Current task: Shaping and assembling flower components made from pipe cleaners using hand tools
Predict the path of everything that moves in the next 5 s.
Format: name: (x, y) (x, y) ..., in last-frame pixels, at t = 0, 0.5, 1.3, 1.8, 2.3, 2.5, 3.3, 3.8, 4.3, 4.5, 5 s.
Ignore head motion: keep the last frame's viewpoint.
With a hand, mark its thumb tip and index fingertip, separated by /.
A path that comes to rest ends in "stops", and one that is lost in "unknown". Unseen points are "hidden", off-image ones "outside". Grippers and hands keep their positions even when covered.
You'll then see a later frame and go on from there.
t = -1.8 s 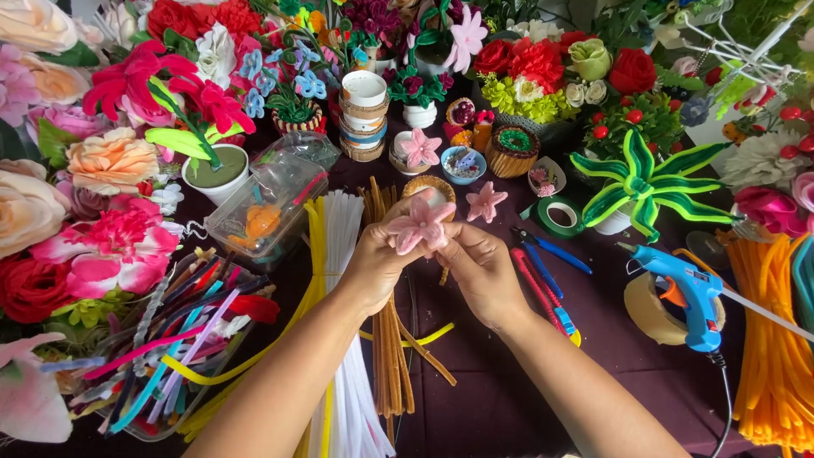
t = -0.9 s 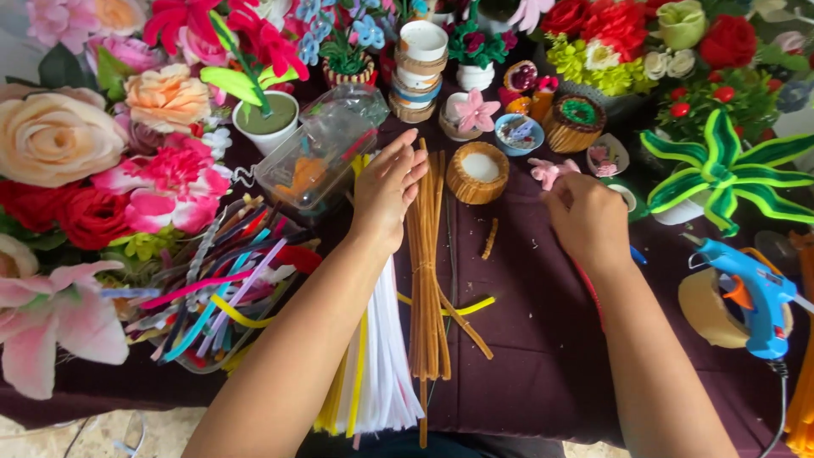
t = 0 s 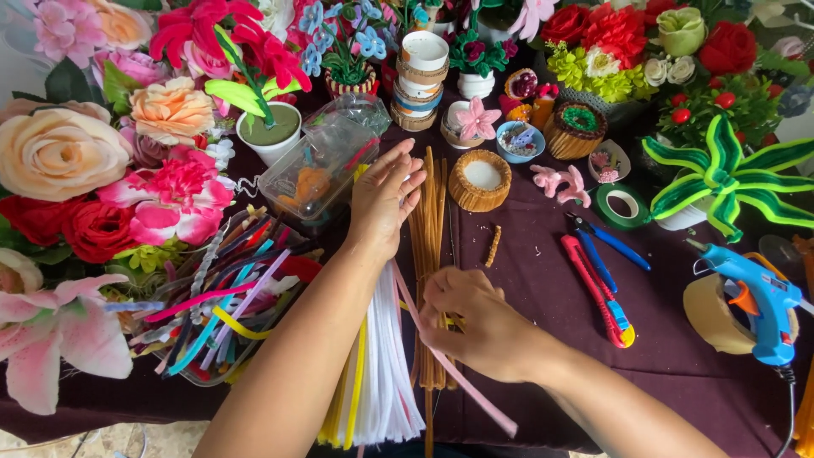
pink pipe cleaner: (445, 363) (571, 143) (490, 183) (488, 136) (471, 148) (466, 148) (464, 146) (461, 145) (527, 189) (522, 207) (509, 208)
left hand: (408, 156)/(411, 142) (474, 177)/(485, 176) (507, 181)/(501, 168) (498, 192)/(490, 160) (489, 172)/(483, 151) (486, 172)/(480, 154) (484, 172)/(477, 154) (481, 166)/(475, 150) (519, 219)/(520, 204) (520, 225)/(522, 208) (513, 216)/(514, 201)
right hand: (423, 330)/(429, 337) (569, 212)/(560, 207) (503, 229)/(500, 227) (492, 210)/(485, 220) (492, 218)/(486, 236) (490, 220)/(484, 238) (488, 218)/(478, 239) (489, 218)/(483, 243) (548, 194)/(539, 176) (541, 197)/(543, 188) (517, 206)/(517, 205)

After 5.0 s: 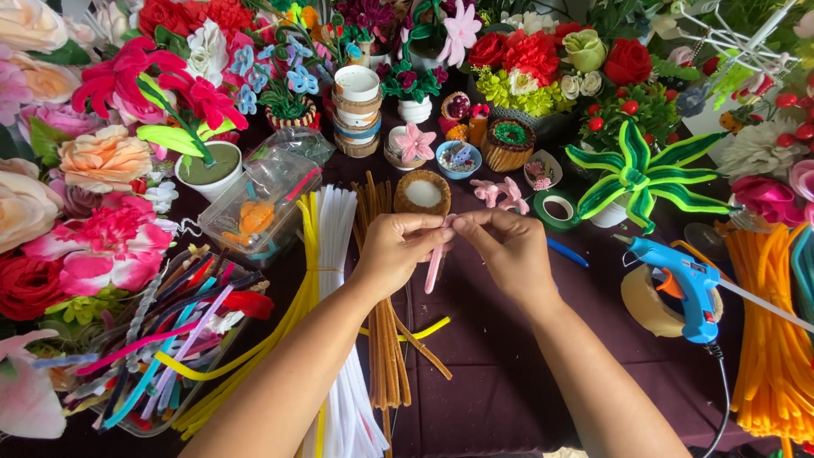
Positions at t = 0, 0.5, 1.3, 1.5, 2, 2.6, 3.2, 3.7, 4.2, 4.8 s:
pink pipe cleaner: (446, 225) (455, 236) (425, 184) (418, 183) (409, 186) (410, 186) (414, 183) (421, 182) (414, 184) (399, 185)
left hand: (451, 232)/(451, 218) (455, 244)/(458, 236) (440, 206)/(436, 195) (428, 201)/(428, 191) (416, 190)/(420, 183) (415, 193)/(418, 186) (422, 192)/(423, 183) (433, 203)/(437, 183) (435, 201)/(437, 191) (410, 191)/(413, 179)
right hand: (452, 223)/(453, 221) (473, 227)/(465, 230) (429, 240)/(428, 239) (428, 240)/(425, 240) (444, 234)/(438, 235) (455, 232)/(448, 234) (445, 242)/(442, 237) (447, 232)/(443, 235) (439, 233)/(436, 240) (460, 219)/(449, 216)

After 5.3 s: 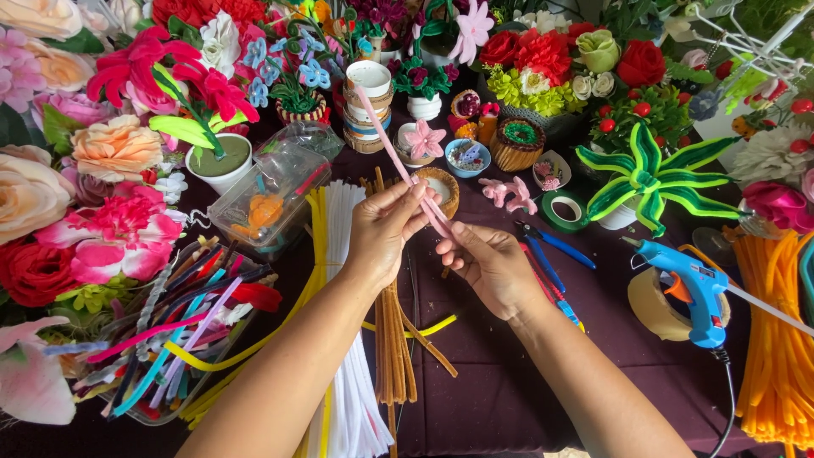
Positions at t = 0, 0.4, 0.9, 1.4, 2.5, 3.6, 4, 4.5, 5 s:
pink pipe cleaner: (406, 179) (405, 176) (406, 181) (407, 181) (397, 180) (395, 179) (392, 178) (410, 181) (459, 235)
left hand: (424, 187)/(425, 174) (425, 187)/(426, 174) (427, 194)/(423, 180) (429, 193)/(427, 180) (415, 183)/(412, 171) (414, 184)/(410, 170) (408, 181)/(406, 166) (432, 192)/(434, 176) (460, 234)/(471, 233)
right hand: (453, 227)/(441, 233) (447, 236)/(441, 228) (435, 227)/(444, 212) (445, 223)/(446, 217) (464, 216)/(461, 197) (453, 222)/(455, 219) (452, 223)/(455, 224) (442, 228)/(449, 229) (472, 215)/(473, 208)

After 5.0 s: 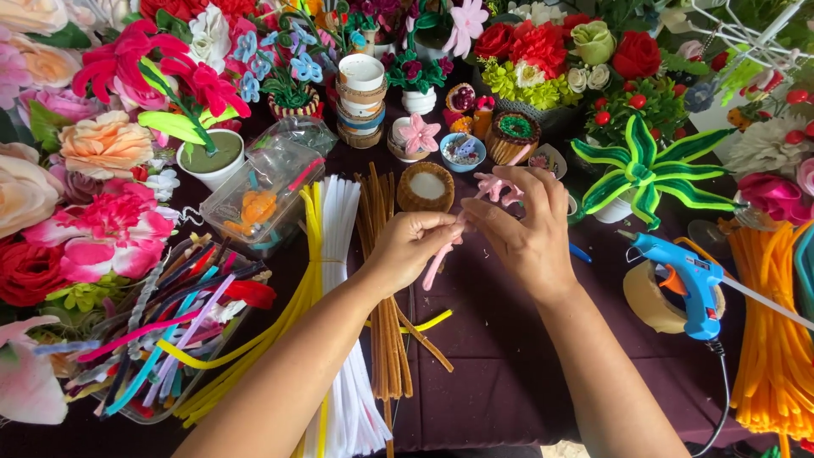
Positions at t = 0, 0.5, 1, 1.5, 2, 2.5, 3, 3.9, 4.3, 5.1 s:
pink pipe cleaner: (454, 229) (450, 221) (443, 241) (444, 246) (442, 255) (445, 263) (445, 267) (429, 218) (432, 208) (428, 209)
blue-handled wire cutters: (577, 252) (577, 252) (577, 252) (577, 252) (577, 252) (577, 252) (577, 252) (577, 252) (577, 252) (533, 237)
left hand: (455, 228)/(466, 227) (448, 221)/(455, 215) (453, 216)/(451, 203) (463, 222)/(464, 211) (462, 237)/(463, 237) (467, 244)/(472, 248) (466, 244)/(473, 245) (430, 189)/(437, 184) (433, 190)/(437, 175) (434, 196)/(441, 180)
right hand: (467, 209)/(467, 202) (464, 226)/(457, 215) (450, 224)/(451, 209) (452, 225)/(453, 212) (452, 235)/(452, 210) (466, 239)/(458, 224) (465, 233)/(460, 227) (433, 235)/(422, 247) (440, 228)/(433, 247) (524, 264)/(550, 228)

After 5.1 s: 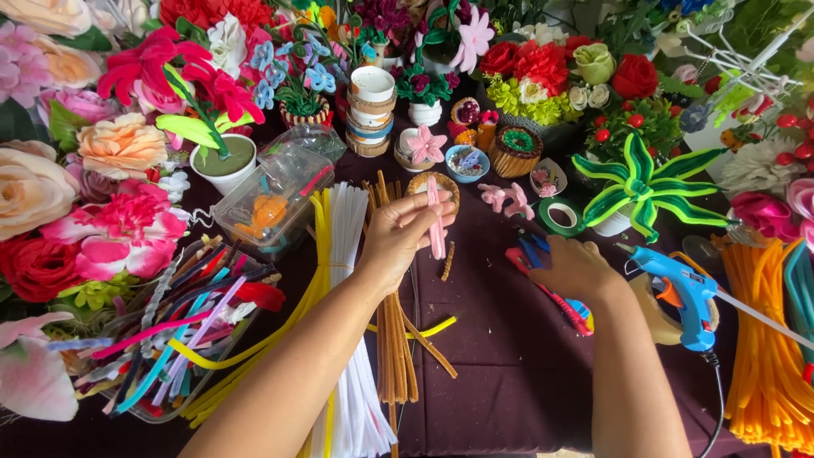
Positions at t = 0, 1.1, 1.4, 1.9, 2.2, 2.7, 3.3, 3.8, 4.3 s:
pink pipe cleaner: (435, 219) (441, 218) (442, 216) (443, 203) (445, 204) (440, 204) (421, 200) (399, 192) (410, 196)
blue-handled wire cutters: (534, 249) (469, 241) (473, 239) (478, 240) (476, 237) (465, 241) (466, 241) (465, 243) (457, 250)
left hand: (442, 206)/(449, 191) (445, 212)/(452, 199) (448, 212)/(455, 199) (444, 208)/(450, 192) (449, 207)/(455, 198) (443, 213)/(454, 213) (417, 198)/(426, 188) (397, 179)/(395, 166) (408, 185)/(407, 172)
right hand: (525, 275)/(550, 241) (472, 262)/(444, 248) (473, 261)/(444, 247) (482, 260)/(442, 247) (474, 258)/(447, 242) (470, 243)/(436, 249) (445, 250)/(449, 230) (466, 272)/(470, 237) (452, 273)/(458, 236)

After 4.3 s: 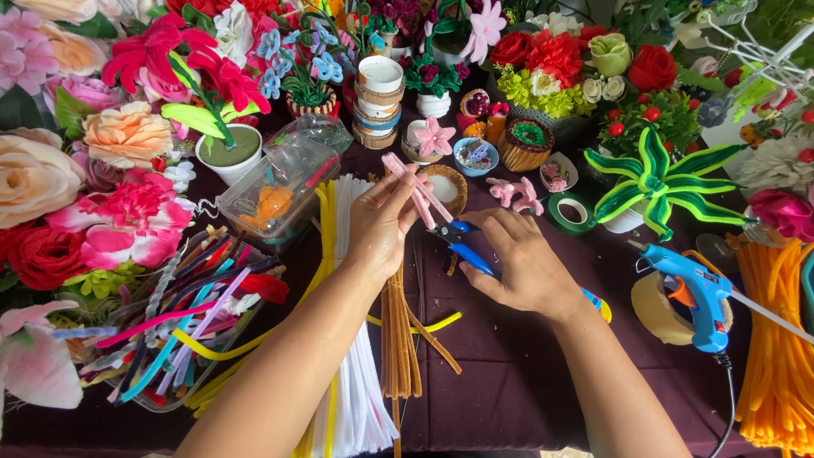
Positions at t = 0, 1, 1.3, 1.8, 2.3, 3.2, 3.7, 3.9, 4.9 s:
pink pipe cleaner: (416, 188) (401, 181) (414, 184) (432, 198) (434, 199) (434, 201) (435, 200) (432, 199) (450, 215)
blue-handled wire cutters: (463, 243) (465, 238) (473, 259) (481, 268) stops
short pink pipe cleaner piece: hidden hidden hidden (451, 205) (441, 282) stops
left hand: (413, 176)/(413, 163) (397, 169)/(394, 155) (411, 174)/(409, 157) (433, 188)/(433, 169) (438, 186)/(440, 170) (438, 187)/(439, 170) (441, 189)/(442, 171) (431, 183)/(433, 167) (450, 200)/(447, 185)
right hand: (457, 267)/(465, 229) (467, 265)/(478, 223) (466, 291)/(480, 246) (468, 230)/(462, 231) (455, 235)/(449, 236) (454, 227)/(448, 244) (451, 232)/(443, 244) (452, 232)/(443, 241) (443, 239)/(446, 231)

